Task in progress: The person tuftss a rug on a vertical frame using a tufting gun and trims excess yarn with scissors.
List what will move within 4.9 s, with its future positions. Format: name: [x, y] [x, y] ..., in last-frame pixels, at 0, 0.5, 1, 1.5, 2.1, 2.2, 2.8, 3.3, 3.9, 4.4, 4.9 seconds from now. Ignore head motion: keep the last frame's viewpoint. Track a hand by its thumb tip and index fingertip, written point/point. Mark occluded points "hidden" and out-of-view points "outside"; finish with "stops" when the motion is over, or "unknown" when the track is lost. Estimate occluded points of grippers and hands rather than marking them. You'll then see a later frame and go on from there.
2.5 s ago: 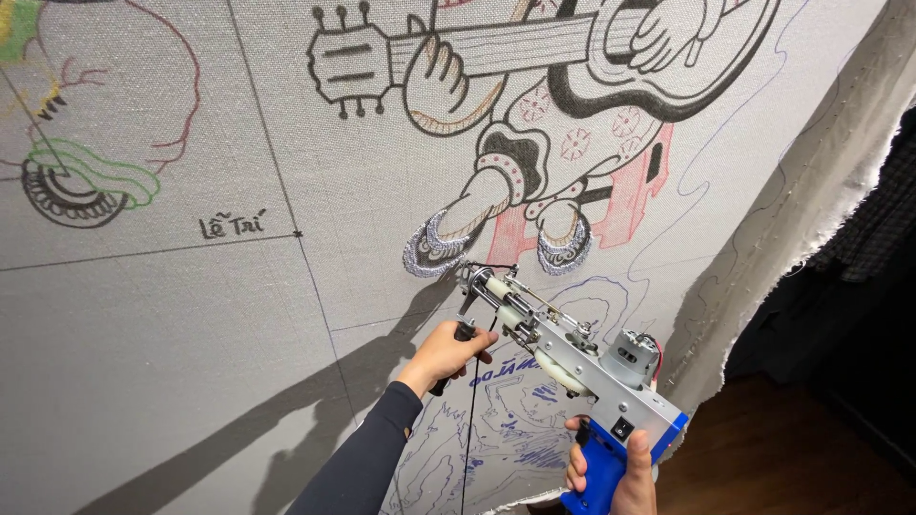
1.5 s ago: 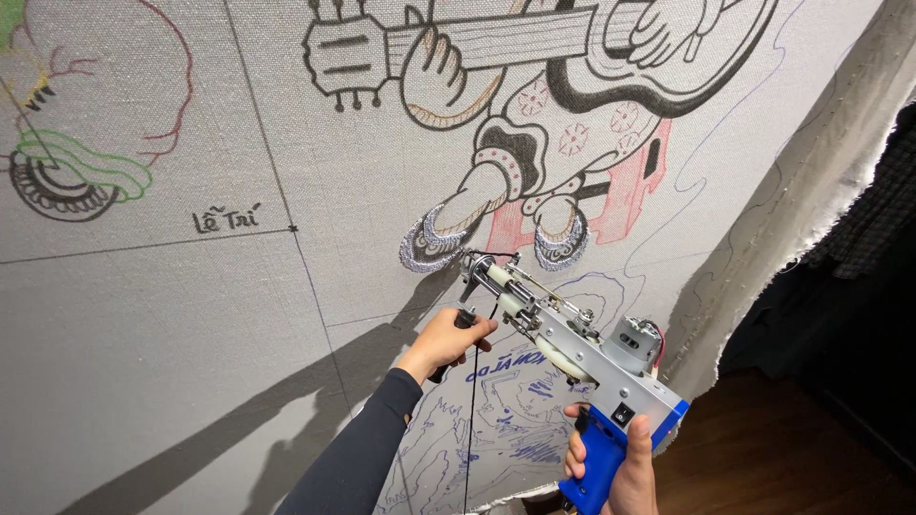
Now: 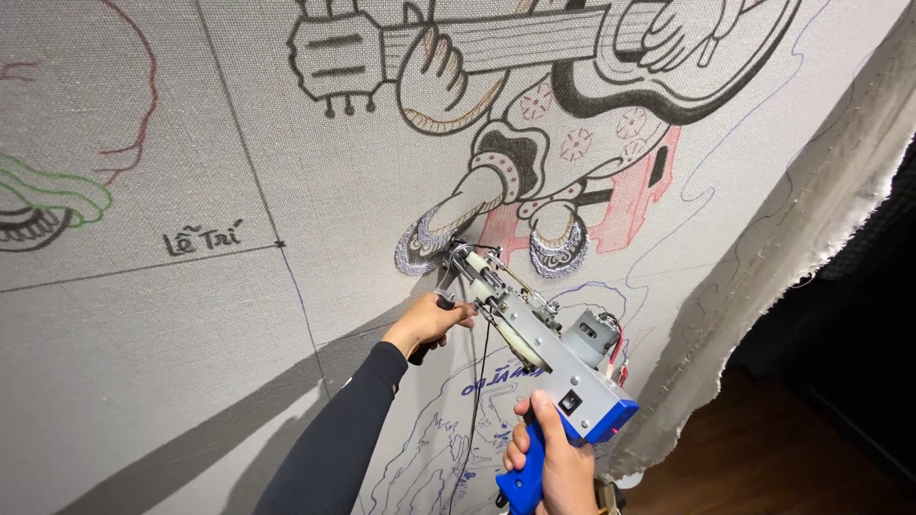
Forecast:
silver and blue tufting gun: [551, 353] [552, 355] [557, 358] [560, 361] [561, 360] [560, 359] [566, 357] [569, 354] [572, 353] [577, 349] [580, 349]
left hand: [470, 311]/[471, 314] [473, 312]/[473, 315] [475, 313]/[477, 314] [479, 308]/[479, 311] [479, 305]/[481, 309] [478, 305]/[482, 308] [482, 300]/[486, 302] [486, 295]/[486, 300] [488, 294]/[490, 298] stops
right hand: [539, 396]/[522, 410] [541, 395]/[522, 407] [545, 399]/[525, 412] [547, 405]/[532, 416] [545, 403]/[533, 414] [544, 404]/[533, 413] [551, 402]/[536, 410] [553, 398]/[537, 407] [556, 400]/[543, 408] [562, 397]/[550, 406] [563, 397]/[552, 404]

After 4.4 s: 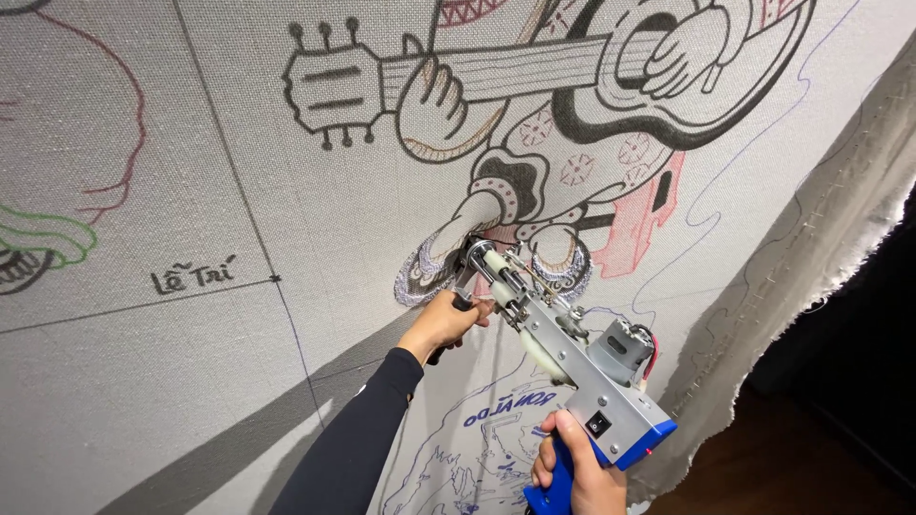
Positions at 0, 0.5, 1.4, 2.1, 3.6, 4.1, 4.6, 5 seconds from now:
silver and blue tufting gun: [577, 368] [580, 367] [594, 370] [671, 416] [600, 421] stops
left hand: [491, 307]/[488, 314] [491, 305]/[489, 315] [503, 305]/[502, 309] [558, 353]/[553, 348] [505, 383]/[500, 383] stops
right hand: [564, 419]/[550, 427] [565, 418]/[552, 425] [577, 418]/[560, 422] [680, 487]/[637, 466] [610, 486]/[573, 480] stops

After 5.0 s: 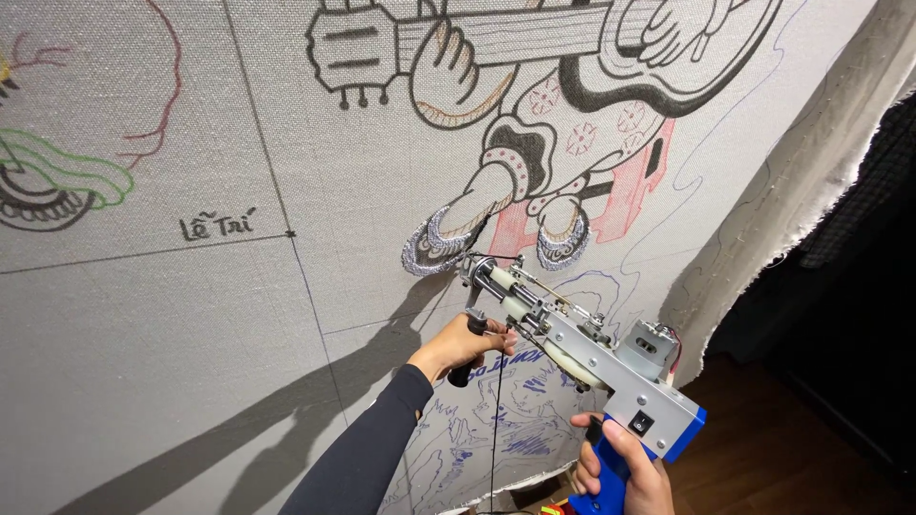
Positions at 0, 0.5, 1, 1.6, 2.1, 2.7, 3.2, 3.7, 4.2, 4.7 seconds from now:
silver and blue tufting gun: [603, 369] [601, 368] [599, 369] [589, 369] [552, 350] [543, 342] [544, 344] [540, 345] [530, 345] [527, 342]
left hand: [511, 340]/[510, 342] [510, 341]/[509, 342] [509, 341]/[507, 343] [504, 339]/[498, 345] [479, 317]/[479, 322] [465, 308]/[470, 315] [466, 306]/[474, 311] [470, 302]/[472, 308] [474, 296]/[472, 307] [472, 293]/[467, 302]
right hand: [612, 423]/[579, 421] [611, 422]/[576, 420] [611, 422]/[575, 421] [598, 421]/[563, 420] [545, 396]/[516, 400] [533, 383]/[511, 399] [535, 383]/[512, 397] [524, 387]/[511, 397] [510, 389]/[516, 390] [509, 388]/[516, 387]

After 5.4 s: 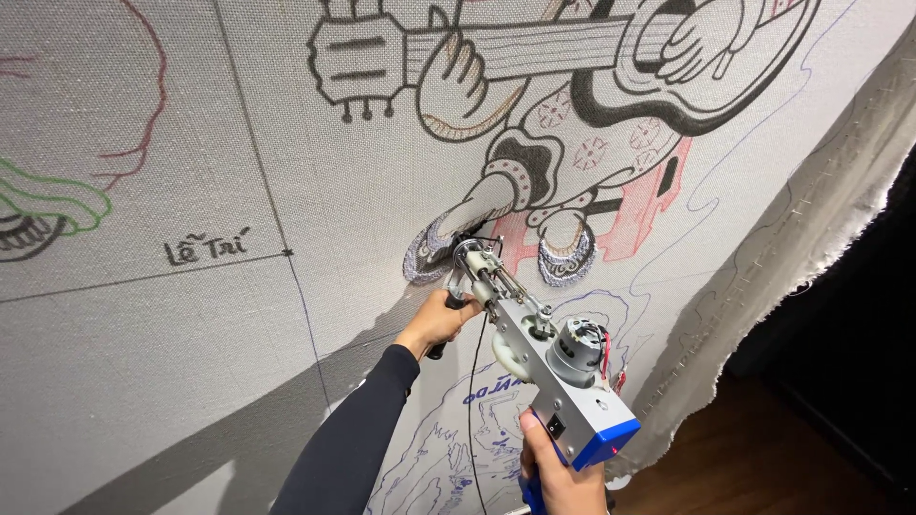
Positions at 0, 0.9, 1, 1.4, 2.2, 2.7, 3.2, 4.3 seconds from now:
silver and blue tufting gun: [545, 366] [627, 403] [641, 409] [643, 411] [619, 400] [615, 397] [577, 373] [548, 348]
left hand: [481, 305]/[477, 313] [522, 341]/[529, 347] [529, 343]/[537, 348] [530, 352]/[536, 353] [515, 362]/[520, 364] [513, 361]/[518, 363] [499, 327]/[498, 332] [488, 302]/[482, 305]
right hand: [525, 422]/[530, 421] [627, 467]/[606, 441] [642, 473]/[618, 442] [651, 478]/[613, 451] [633, 460]/[591, 448] [629, 456]/[587, 445] [572, 427]/[554, 415] [540, 398]/[537, 400]

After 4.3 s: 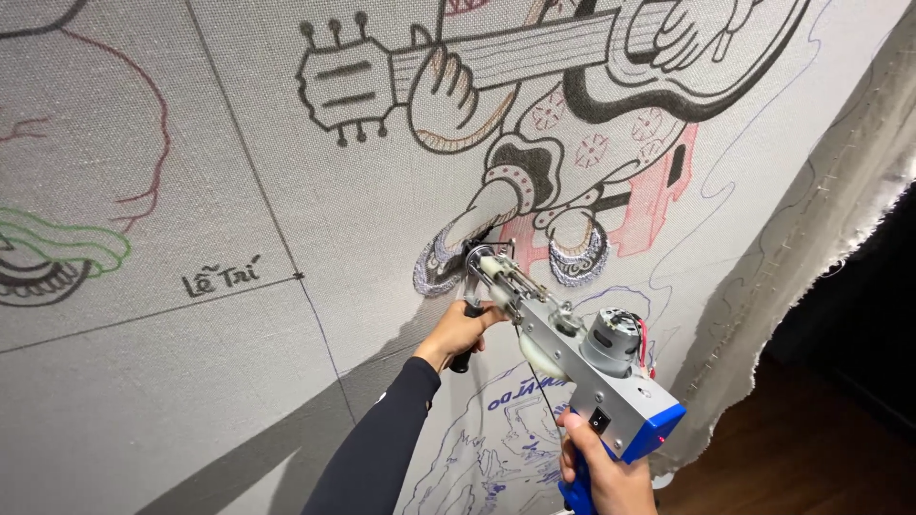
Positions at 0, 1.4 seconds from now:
silver and blue tufting gun: [575, 363] [695, 416]
left hand: [509, 314]/[502, 317] [553, 353]/[540, 337]
right hand: [570, 419]/[566, 421] [721, 491]/[671, 460]

